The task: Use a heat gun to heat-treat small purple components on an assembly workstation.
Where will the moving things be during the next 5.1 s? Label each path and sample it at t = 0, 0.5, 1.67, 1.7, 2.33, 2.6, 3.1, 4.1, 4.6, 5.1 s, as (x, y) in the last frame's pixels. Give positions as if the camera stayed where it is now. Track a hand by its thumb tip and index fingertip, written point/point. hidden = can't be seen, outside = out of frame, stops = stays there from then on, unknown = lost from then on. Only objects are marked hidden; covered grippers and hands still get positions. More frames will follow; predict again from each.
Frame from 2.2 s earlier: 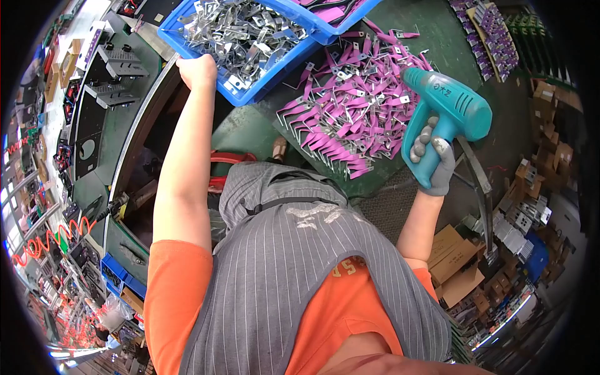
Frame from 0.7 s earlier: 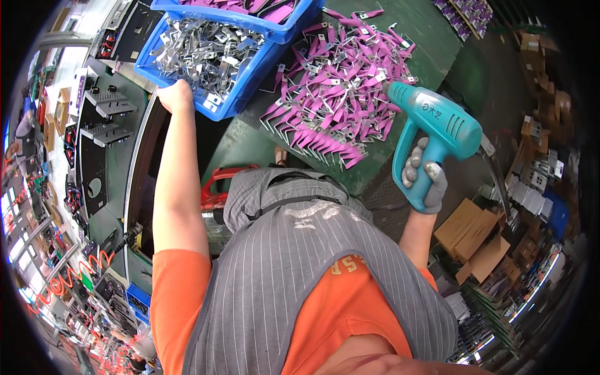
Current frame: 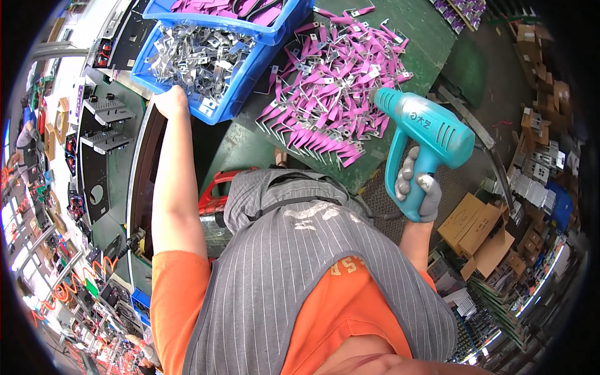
teal heat gun: (423, 139) (425, 131) (437, 123) (438, 122) (437, 113) (432, 114) (434, 130) (437, 134) (432, 139) (436, 140)
right hand: (423, 178)/(414, 150) (422, 171)/(417, 144) (437, 149)/(430, 128) (438, 148)/(430, 127) (436, 139)/(427, 119) (433, 143)/(425, 122) (437, 158)/(428, 137) (435, 161)/(430, 141) (431, 167)/(422, 147) (434, 166)/(428, 147)

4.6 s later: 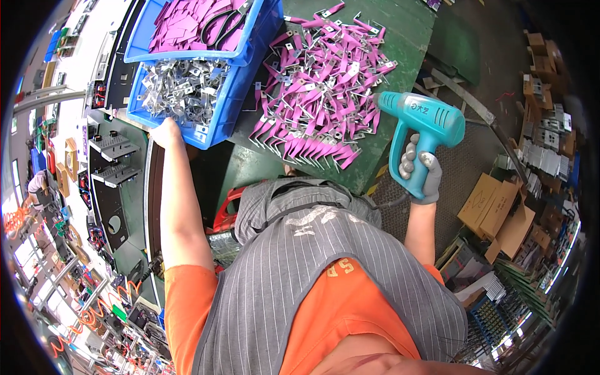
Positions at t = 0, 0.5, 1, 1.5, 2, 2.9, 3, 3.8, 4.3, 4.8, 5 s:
teal heat gun: (423, 127) (428, 127) (421, 129) (417, 137) (420, 147) (418, 162) (417, 159) (436, 99) (434, 90) (431, 83) (428, 86)
right hand: (426, 156)/(415, 137) (431, 154)/(422, 136) (428, 159)/(416, 140) (425, 167)/(411, 148) (426, 178)/(414, 159) (422, 192)/(412, 173) (422, 191)/(411, 171) (438, 123)/(428, 107) (438, 113)/(428, 99) (438, 109)/(425, 93) (435, 112)/(423, 96)

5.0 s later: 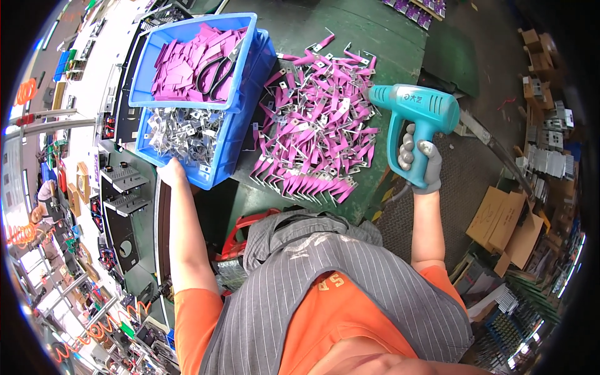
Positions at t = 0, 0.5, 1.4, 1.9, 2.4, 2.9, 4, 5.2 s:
teal heat gun: (417, 117) (417, 109) (414, 109) (403, 103) (397, 101) (399, 113) (378, 156) (349, 79)
right hand: (425, 144)/(413, 128) (425, 137)/(413, 120) (424, 140)/(411, 121) (411, 136)/(396, 115) (405, 134)/(392, 114) (407, 149)/(395, 125) (394, 194)/(378, 170) (370, 88)/(350, 89)

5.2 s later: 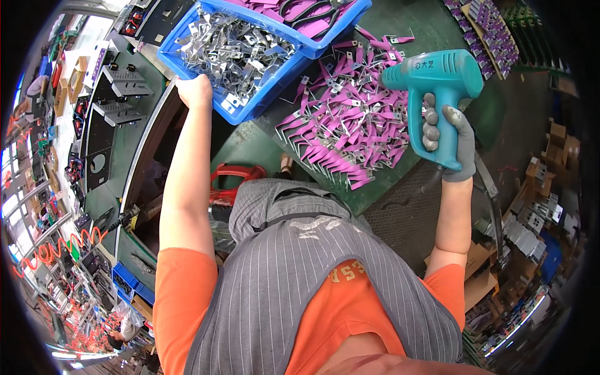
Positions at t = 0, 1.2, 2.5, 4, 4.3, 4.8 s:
teal heat gun: (436, 89) (452, 87) (431, 53) (441, 56) (432, 52) (447, 54)
left hand: (201, 77)/(189, 74) (200, 76)/(191, 74) (199, 78)/(189, 76) (200, 77)/(190, 75) (195, 82)/(187, 80) (213, 72)/(193, 74)
right hand: (451, 108)/(430, 97) (467, 102)/(449, 90) (444, 69)/(427, 57) (452, 69)/(434, 57) (444, 68)/(426, 55) (456, 69)/(439, 57)

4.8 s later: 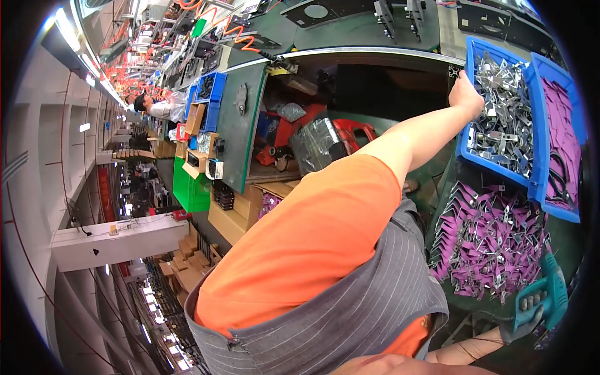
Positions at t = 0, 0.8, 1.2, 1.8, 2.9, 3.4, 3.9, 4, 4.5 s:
teal heat gun: (548, 295) (542, 307) (548, 297) (542, 312) (530, 323) (518, 336) (514, 336) stops
left hand: (476, 97)/(464, 77) (466, 87)/(460, 74) stops
right hand: (540, 308)/(545, 290) (534, 318)/(539, 303) (541, 309)/(547, 295) (534, 323)/(541, 309) (521, 335)/(527, 321) (508, 347)/(515, 335) (504, 346)/(512, 334) stops

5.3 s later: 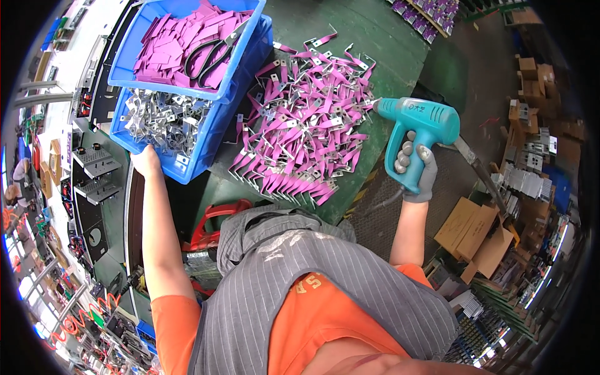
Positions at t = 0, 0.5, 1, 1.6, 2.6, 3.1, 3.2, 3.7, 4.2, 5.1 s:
teal heat gun: (417, 130) (422, 131) (417, 133) (412, 102) (412, 112) (391, 79) (388, 76) (387, 82) (397, 119) (308, 208)
left hand: (151, 144)/(144, 145) (148, 145)/(142, 145) (148, 146)/(143, 145) (148, 148)/(144, 146) (149, 148)/(143, 147) (149, 147)/(145, 146) (149, 147)/(144, 146) (149, 147)/(145, 146) (148, 144)/(146, 143) (302, 259)/(311, 226)
right hand: (425, 149)/(414, 133) (429, 150)/(419, 135) (428, 157)/(412, 138) (422, 125)/(406, 108) (422, 143)/(407, 120) (393, 101)/(378, 86) (389, 98)/(376, 84) (396, 107)/(379, 90) (400, 146)/(384, 124) (324, 242)/(316, 223)

